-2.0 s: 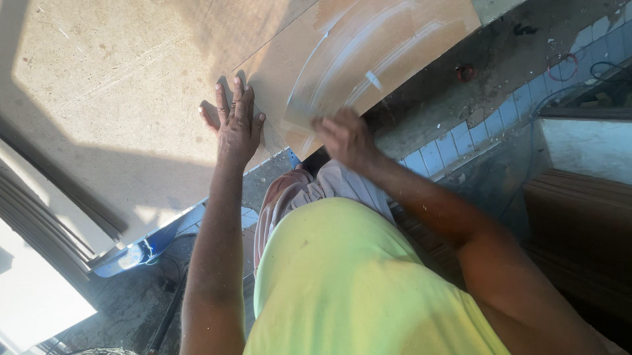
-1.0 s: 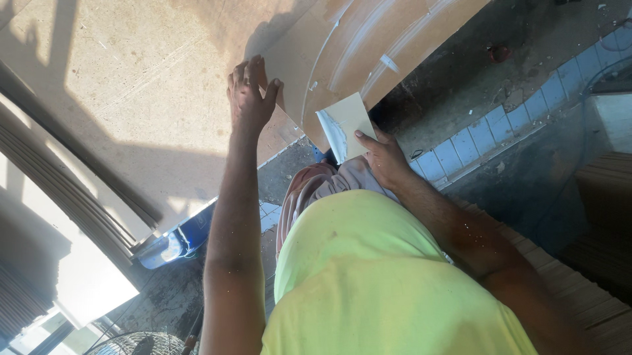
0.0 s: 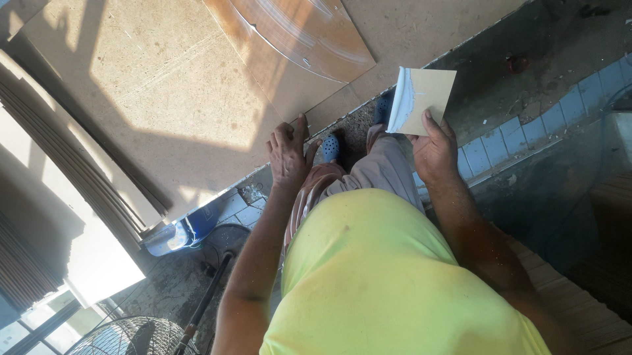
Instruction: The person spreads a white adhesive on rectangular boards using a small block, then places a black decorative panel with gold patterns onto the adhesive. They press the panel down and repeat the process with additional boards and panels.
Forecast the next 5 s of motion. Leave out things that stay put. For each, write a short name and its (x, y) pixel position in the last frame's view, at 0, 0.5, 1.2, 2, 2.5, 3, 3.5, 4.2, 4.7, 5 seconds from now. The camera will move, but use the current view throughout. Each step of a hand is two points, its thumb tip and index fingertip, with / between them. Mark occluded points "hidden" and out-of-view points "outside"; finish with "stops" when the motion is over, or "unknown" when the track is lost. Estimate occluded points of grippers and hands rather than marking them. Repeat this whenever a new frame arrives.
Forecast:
brown rectangular board: (286, 30) (286, 30) (293, 44) (292, 49) (292, 49) (328, 49) (337, 49) (334, 49) (300, 73) (300, 73)
small glue spreader block: (422, 101) (422, 87) (347, 79) (300, 134) (316, 141) (463, 42) (385, 82) outside outside outside
left hand: (316, 141)/(301, 119) (317, 121)/(281, 88) (319, 135)/(308, 129) (285, 115)/(259, 77) (290, 112)/(265, 81) (286, 120)/(227, 114) (295, 146)/(240, 130) (290, 146)/(239, 136) (202, 221)/(219, 205) (212, 219)/(223, 173)
right hand: (431, 112)/(423, 99) (432, 103)/(424, 91) (368, 102)/(363, 87) (332, 133)/(322, 125) (349, 147)/(346, 140) (463, 62)/(457, 56) (392, 101)/(390, 95) (461, 25)/(455, 26) outside outside

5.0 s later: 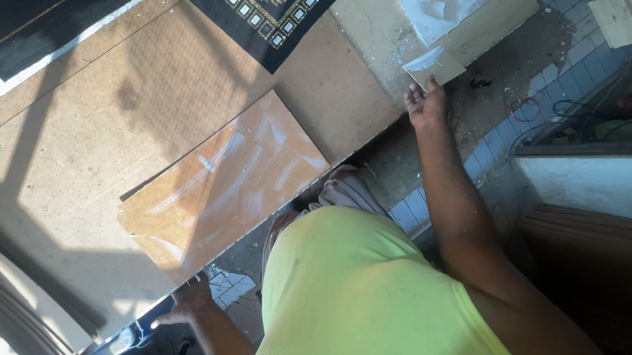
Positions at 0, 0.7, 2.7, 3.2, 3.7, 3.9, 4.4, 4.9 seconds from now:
small glue spreader block: (434, 68) (437, 42) stops
black panel with gold calligraphy: (265, 20) (265, 20) (373, 147) (366, 190) (319, 204) (323, 211) (272, 189) (263, 175)
left hand: (150, 328)/(163, 273) (239, 292)/(255, 267) unknown
right hand: (433, 76)/(423, 77) (303, 77)/(301, 66) (543, 144)/(566, 137) (504, 160)/(513, 156) (458, 157)/(458, 151) (438, 149)/(435, 144) (343, 98)/(344, 94) (314, 77)/(317, 74)

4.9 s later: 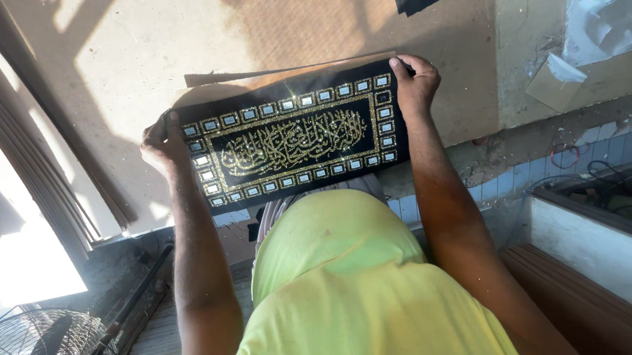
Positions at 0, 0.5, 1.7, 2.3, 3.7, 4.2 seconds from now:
black panel with gold calligraphy: (293, 141) (290, 142) (292, 137) (293, 140) (296, 136) (298, 123)
left hand: (172, 118)/(167, 115) (161, 111)/(154, 107) (152, 109)/(154, 112) (177, 154)/(177, 155) (172, 155)/(173, 155) (176, 131)/(173, 130)
right hand: (392, 62)/(397, 58) (399, 61)/(402, 58) (413, 56)/(419, 55) (414, 106)/(408, 103) (426, 88)/(412, 88) (435, 76)/(431, 74)

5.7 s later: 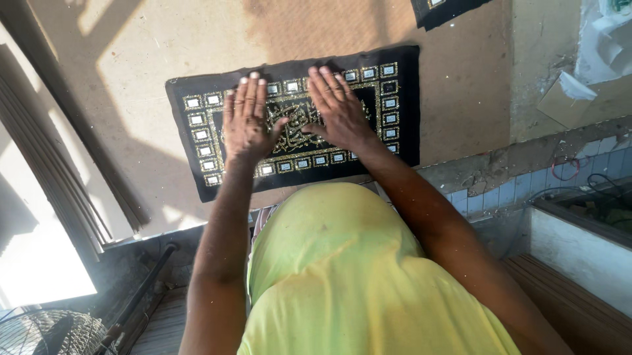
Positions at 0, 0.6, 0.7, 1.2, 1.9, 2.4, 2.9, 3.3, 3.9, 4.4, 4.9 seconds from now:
black panel with gold calligraphy: (296, 123) (297, 134) (292, 134) (298, 142) (314, 150) (317, 152) (287, 166) (281, 127) outside outside outside
brown rectangular board: (38, 217) (38, 217) (38, 217) (38, 217) (38, 217) (38, 217) (38, 217) (38, 217) (38, 217) outside (54, 150)
left hand: (285, 118)/(256, 80) (237, 139)/(191, 112) (235, 160)/(192, 135) (255, 195)/(205, 164) (279, 209)/(226, 178) (291, 211)/(288, 206) (275, 214)/(278, 203) (249, 180)/(247, 165) (78, 159)/(17, 167) (30, 177)/(9, 185) (81, 155)/(73, 141)
right hand: (308, 128)/(317, 79) (358, 113)/(385, 74) (353, 135)/(377, 98) (358, 156)/(375, 117) (386, 179)/(385, 141) (388, 192)/(393, 150) (349, 151)/(362, 113) (312, 69)/(319, 72) outside outside (351, 67)/(353, 70)

